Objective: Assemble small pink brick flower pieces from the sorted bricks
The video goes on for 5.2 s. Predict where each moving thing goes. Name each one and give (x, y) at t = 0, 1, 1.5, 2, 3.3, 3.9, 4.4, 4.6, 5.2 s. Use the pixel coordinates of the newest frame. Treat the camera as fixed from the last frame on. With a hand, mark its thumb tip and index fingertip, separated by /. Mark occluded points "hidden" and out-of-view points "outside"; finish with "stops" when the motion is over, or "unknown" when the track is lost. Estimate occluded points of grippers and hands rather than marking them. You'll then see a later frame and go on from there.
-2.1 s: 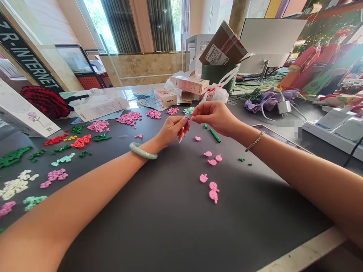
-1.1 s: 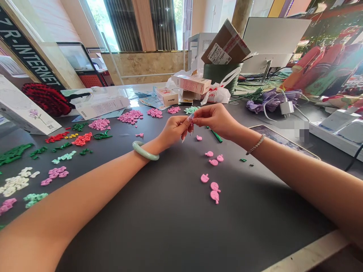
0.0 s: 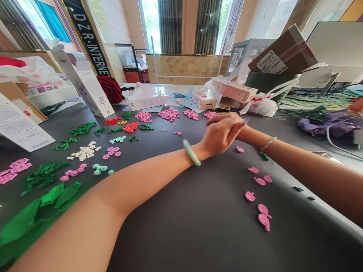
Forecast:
round pink petal brick: hidden hidden hidden (248, 122) (260, 140) (261, 145) (261, 146) stops
left hand: (247, 126)/(239, 136) (271, 153)/(257, 154) unknown
right hand: (207, 129)/(210, 130) (182, 135)/(183, 140) unknown

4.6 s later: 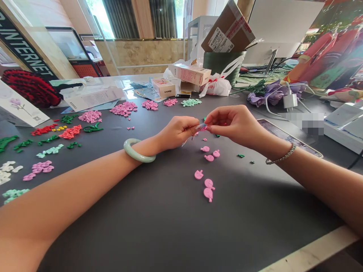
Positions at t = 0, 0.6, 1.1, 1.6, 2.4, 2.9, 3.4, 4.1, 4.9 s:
left hand: (205, 126)/(192, 137) (203, 129)/(193, 139) (205, 128)/(194, 139) (209, 126)/(197, 138) (209, 123)/(194, 136) (208, 122)/(195, 136) (209, 118)/(197, 135) (209, 119)/(198, 134) (211, 120)/(199, 136)
right hand: (204, 129)/(206, 129) (203, 132)/(202, 134) (203, 133)/(202, 137) (203, 132)/(203, 136) (201, 130)/(201, 134) (204, 130)/(201, 130) (202, 129)/(204, 131) (204, 127)/(204, 133) (202, 130)/(207, 135)

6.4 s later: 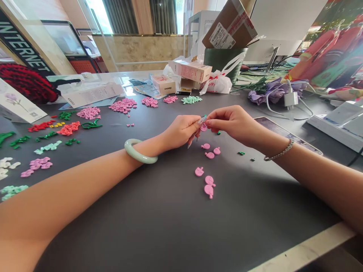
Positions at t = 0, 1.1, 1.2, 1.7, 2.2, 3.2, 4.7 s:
round pink petal brick: (204, 127) (204, 127) (204, 127) (204, 128) (202, 123) (205, 123) (205, 141)
left hand: (205, 121)/(199, 135) (212, 121)/(198, 135) (214, 122)/(198, 135) (209, 123)/(198, 135) (207, 115)/(196, 131) (214, 115)/(200, 131) (201, 131)/(188, 129)
right hand: (203, 124)/(205, 130) (205, 126)/(206, 133) (204, 127)/(205, 133) (202, 127)/(205, 134) (200, 128)/(202, 129) (204, 123)/(206, 129) (200, 107)/(194, 110)

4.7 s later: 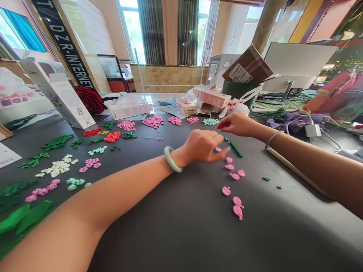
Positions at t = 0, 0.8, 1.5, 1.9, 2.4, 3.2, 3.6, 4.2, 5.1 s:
small pink connector brick: hidden hidden hidden (167, 130) (173, 127) (183, 121) (188, 124) hidden hidden
left hand: (229, 151)/(214, 148) (244, 184)/(263, 169) (244, 171)/(267, 162) (242, 170)/(265, 167) (240, 166)/(257, 156) (180, 117)/(186, 118) (189, 121)/(190, 121) (186, 120)/(188, 125) (189, 119)/(194, 124)
right hand: (223, 129)/(217, 131) (169, 125)/(165, 123) (161, 126)/(158, 128) (170, 128)/(166, 134) unknown

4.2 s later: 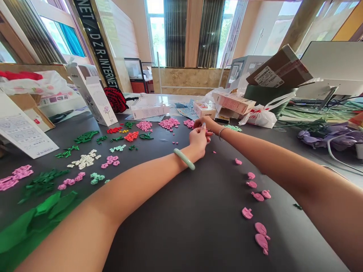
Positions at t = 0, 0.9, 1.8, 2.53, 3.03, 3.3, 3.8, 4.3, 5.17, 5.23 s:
left hand: (204, 126)/(206, 131) (208, 125)/(213, 131) (227, 133)/(226, 131) (229, 135)/(230, 131) (233, 134)/(228, 130) (213, 127)/(209, 122) (193, 122)/(190, 121) (197, 126)/(192, 123) (205, 127)/(203, 125) (204, 126)/(203, 125)
right hand: (200, 128)/(195, 130) (224, 129)/(228, 128) (227, 137)/(231, 139) (230, 139)/(229, 141) (229, 141)/(230, 143) (226, 134)/(226, 132) (207, 133)/(206, 135) (200, 130)/(196, 132) (215, 139)/(216, 139) (214, 140)/(214, 140)

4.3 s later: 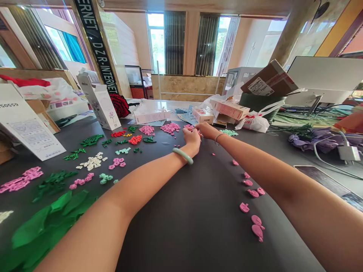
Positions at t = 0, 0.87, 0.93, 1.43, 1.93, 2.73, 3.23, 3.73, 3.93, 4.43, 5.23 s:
round pink petal brick: (235, 162) (235, 162) (235, 162) (235, 162) (235, 162) (235, 162) (236, 162) (246, 155) (245, 158) (243, 155) (246, 158)
left hand: (197, 130)/(192, 127) (204, 131)/(202, 129) (204, 130)/(203, 129) (201, 125)/(201, 127) unknown
right hand: (200, 134)/(196, 136) (214, 142)/(214, 141) (213, 143)/(213, 142) (205, 142)/(200, 144) (215, 144)/(214, 148) (249, 170)/(245, 174) (249, 166)/(243, 169) (259, 156)/(249, 156) (257, 157)/(249, 159) (252, 157)/(253, 158) (256, 160)/(253, 159)

